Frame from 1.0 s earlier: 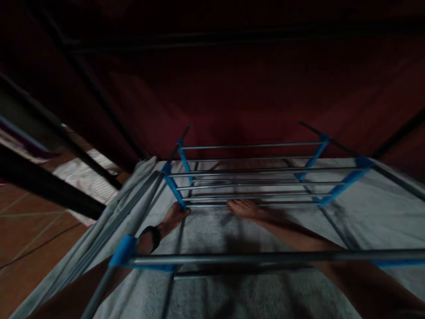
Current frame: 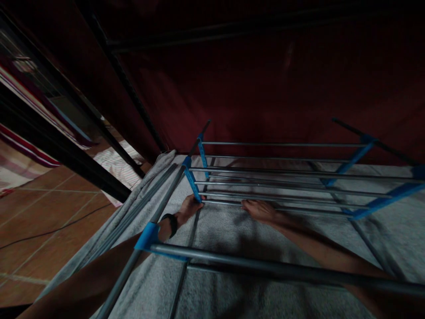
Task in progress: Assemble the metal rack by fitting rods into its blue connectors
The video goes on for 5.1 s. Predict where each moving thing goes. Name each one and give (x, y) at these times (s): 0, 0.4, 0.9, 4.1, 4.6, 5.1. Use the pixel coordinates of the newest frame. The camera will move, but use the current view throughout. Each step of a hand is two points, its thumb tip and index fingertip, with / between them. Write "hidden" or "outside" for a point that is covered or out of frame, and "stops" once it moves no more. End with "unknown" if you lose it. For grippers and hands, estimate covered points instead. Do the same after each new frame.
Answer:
right hand: (243, 209)/(243, 209) (244, 210)/(242, 209) (244, 210)/(243, 211) (326, 224)/(317, 224) unknown

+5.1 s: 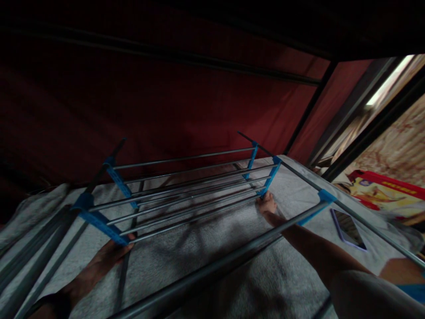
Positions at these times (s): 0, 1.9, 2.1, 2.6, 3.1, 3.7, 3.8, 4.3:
metal rack with blue connectors: (211, 204) hidden hidden (223, 229) (223, 235) stops

